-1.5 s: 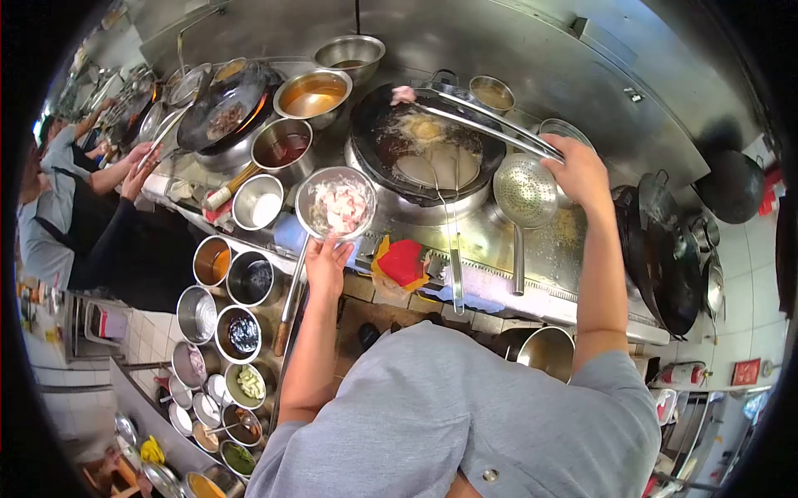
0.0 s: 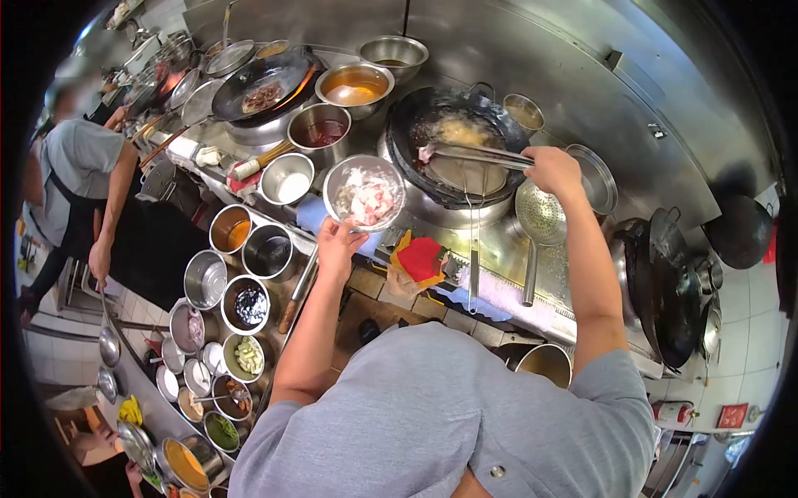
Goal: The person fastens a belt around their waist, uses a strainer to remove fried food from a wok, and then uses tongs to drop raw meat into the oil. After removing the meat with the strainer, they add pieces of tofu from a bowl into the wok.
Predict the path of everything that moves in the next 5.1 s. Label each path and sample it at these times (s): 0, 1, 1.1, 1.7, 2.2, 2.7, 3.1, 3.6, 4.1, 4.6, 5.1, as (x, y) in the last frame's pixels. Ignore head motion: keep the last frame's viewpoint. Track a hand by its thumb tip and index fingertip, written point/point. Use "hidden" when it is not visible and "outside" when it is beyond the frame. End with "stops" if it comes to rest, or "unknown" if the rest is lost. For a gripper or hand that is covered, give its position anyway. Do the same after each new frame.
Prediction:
long metal tongs: (480, 154) (519, 133) (524, 139) (452, 174) (476, 150) (484, 132) (449, 124) (450, 152) (499, 147) (472, 134) (464, 160)
steel bowl for floured meat: (364, 193) (361, 193) (366, 196) (352, 190) (359, 185) (361, 189) (333, 195) (361, 182) (363, 189) (352, 186) (368, 181)
left hand: (348, 219)/(347, 223) (344, 219)/(341, 222) (345, 221)/(343, 224) (345, 220)/(341, 227) (354, 217)/(349, 224) (344, 219)/(337, 224) (329, 226)/(324, 234) (350, 215)/(343, 224) (344, 215)/(337, 222) (341, 216)/(334, 224) (354, 211)/(347, 217)
right hand: (533, 170)/(529, 153) (579, 173)/(576, 151) (572, 170)/(571, 152) (536, 187)/(525, 158) (558, 183)/(549, 154) (523, 145)/(523, 134) (523, 144)/(516, 120) (531, 174)/(519, 151) (547, 169)/(544, 152) (557, 164)/(546, 134) (549, 182)/(531, 151)

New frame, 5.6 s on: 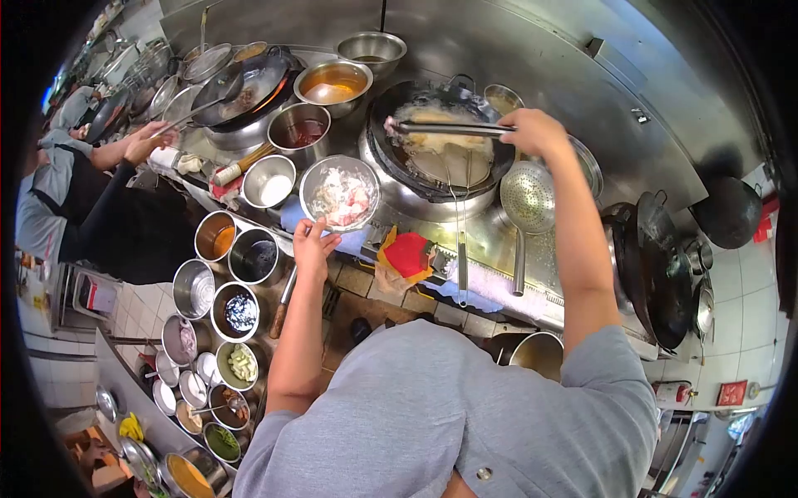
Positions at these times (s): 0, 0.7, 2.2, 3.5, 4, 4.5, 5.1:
long metal tongs: (453, 128) (416, 159) (469, 97) (496, 78) (400, 183) (470, 90) (505, 107)
steel bowl for floured meat: (339, 194) (330, 186) (320, 189) (320, 196) (338, 180) (323, 209) (341, 235)
left hand: (322, 219)/(315, 226) (320, 220)/(314, 229) (306, 219)/(303, 225) (304, 221)/(304, 228) (321, 219)/(315, 225) (311, 240)/(306, 245) (318, 259)/(311, 262)
right hand: (508, 138)/(505, 125) (502, 158)/(489, 136) (549, 131)/(541, 107) (546, 107)/(546, 93) (485, 181)/(469, 157) (524, 114)/(524, 100) (536, 169)/(542, 158)

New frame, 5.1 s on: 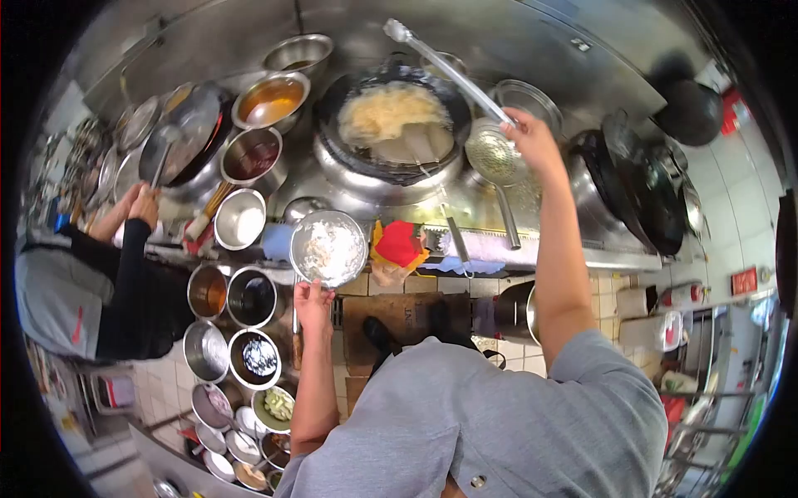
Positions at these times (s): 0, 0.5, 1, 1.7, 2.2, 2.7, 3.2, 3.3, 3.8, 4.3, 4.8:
long metal tongs: (454, 75) (579, 238) (638, 403) (647, 442) (614, 381) (551, 268) (535, 206) (550, 192) (552, 128) (574, 151) (578, 263)
steel bowl for floured meat: (328, 248) (475, 257) (534, 418) outside stops
pale orange towel: (390, 274) hidden hidden hidden (398, 283) (390, 275) (390, 275) (390, 275) (390, 309) (383, 307) (381, 300)
left hand: (316, 280)/(311, 285) (462, 285)/(465, 274) (554, 414)/(557, 408) (561, 443)/(556, 445) (441, 328)/(439, 330) (378, 336)/(379, 336) (367, 279)/(363, 274) (377, 275)/(373, 270) (396, 324)/(392, 328) (383, 332)/(381, 335) (372, 329)/(369, 331)
right hand: (502, 127)/(504, 114) (566, 343)/(562, 320) (593, 446)/(599, 431) (599, 476)/(610, 464) (590, 430)/(597, 415) (554, 339)/(555, 322) (556, 261)/(562, 246) (572, 242)/(578, 227) (557, 145)/(556, 144) (583, 179)/(585, 175) (570, 304)/(580, 295)

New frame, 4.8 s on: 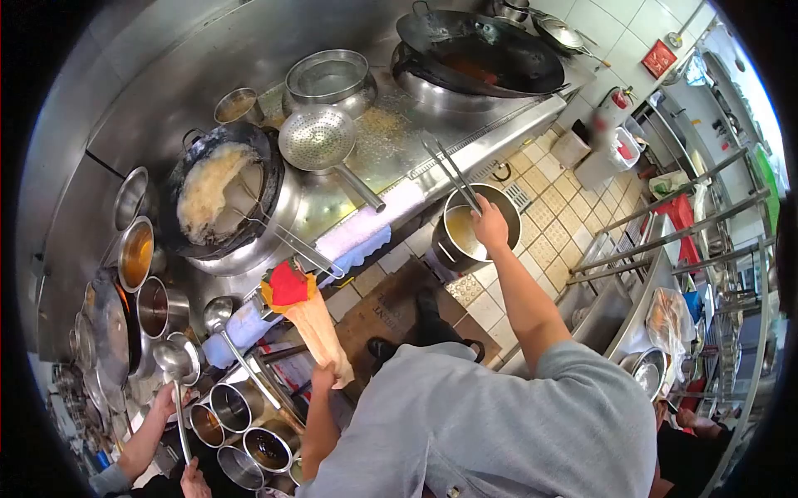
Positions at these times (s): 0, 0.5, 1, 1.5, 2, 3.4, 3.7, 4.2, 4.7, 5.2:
long metal tongs: (451, 172) (473, 273) (415, 251) hidden hidden hidden hidden hidden hidden hidden
wire mesh strainer: (241, 199) (241, 199) (241, 199) (237, 201) (224, 155) (210, 216) (211, 218) (257, 119) (326, 125) (374, 129)
pale orange towel: (320, 334) (317, 336) (311, 307) stops
left hand: (331, 362)/(332, 364) (332, 374)/(333, 375) (333, 379)/(332, 376) (353, 406)/(352, 403) (349, 413)/(349, 411) (359, 412)/(360, 409) (352, 409)/(353, 406) (362, 400)/(364, 401) (347, 357)/(346, 356) (315, 316)/(315, 316)
right hand: (474, 214)/(478, 198) (497, 309)/(503, 290) (427, 242)/(435, 235) (303, 249)/(292, 233) (292, 110)/(287, 110) (285, 197)/(282, 202) (289, 202)/(288, 208) (368, 145)/(358, 149) (401, 168)/(396, 169) (424, 234)/(415, 229)

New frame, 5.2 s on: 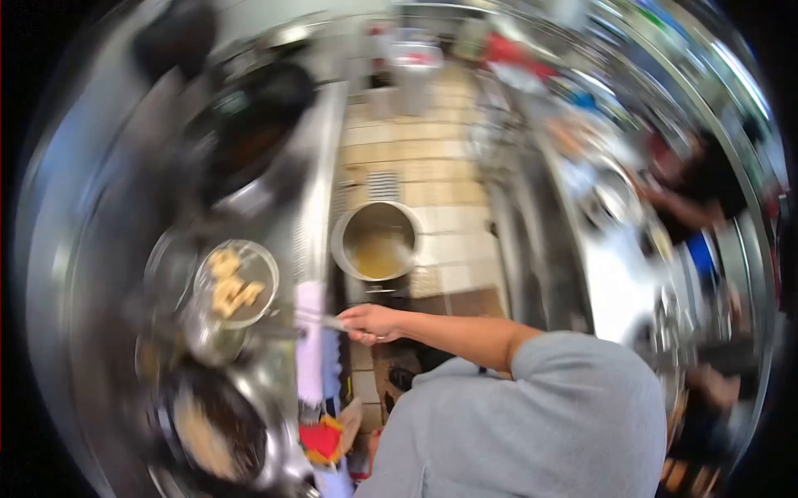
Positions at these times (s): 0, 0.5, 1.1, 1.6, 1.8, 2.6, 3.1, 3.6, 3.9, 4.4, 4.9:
wire mesh strainer: (237, 284) (613, 202) (684, 213) (536, 177) (304, 275) (223, 336) (253, 320) stops
left hand: (359, 427)/(359, 426) (372, 382)/(373, 382) (418, 362)/(417, 362) (401, 379)/(396, 379) (381, 391)/(380, 392) (396, 417)/(390, 411) (389, 380)/(385, 377) (466, 344)/(462, 343) (483, 335)/(479, 333) (448, 343)/(443, 345) (461, 341)/(456, 343)
right hand: (347, 323)/(339, 325) (614, 315)/(608, 303) (657, 291)/(656, 283) (572, 288)/(570, 286) (444, 317)/(431, 312) (290, 323)/(286, 315) (483, 335)/(481, 330) (520, 331)/(515, 327) (549, 308)/(542, 303) (565, 311)/(556, 309) (557, 307)/(548, 306)

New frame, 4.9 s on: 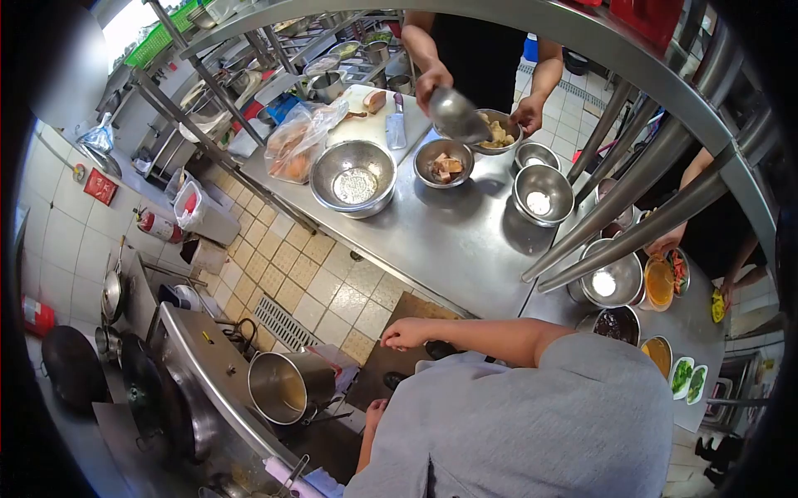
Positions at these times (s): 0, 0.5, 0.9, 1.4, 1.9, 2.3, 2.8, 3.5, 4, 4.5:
steel bowl of tofu pieces: (460, 129) (460, 129) (460, 129) (460, 129) (460, 129) (460, 129) (465, 127) (300, 269) outside outside
left hand: (386, 399)/(387, 400) (381, 400)/(382, 401) (379, 397)/(380, 398) (382, 402)/(384, 402) (385, 411)/(386, 411) (374, 425)/(376, 424) (374, 478)/(378, 478) (352, 445)/(347, 439) outside outside
right hand: (389, 343)/(385, 346) (390, 354)/(386, 355) (390, 349)/(386, 351) (388, 353)/(385, 355) (408, 389)/(409, 389) (419, 238)/(413, 240) (479, 136)/(479, 136) (322, 246)/(328, 246) outside (289, 480)/(278, 479)

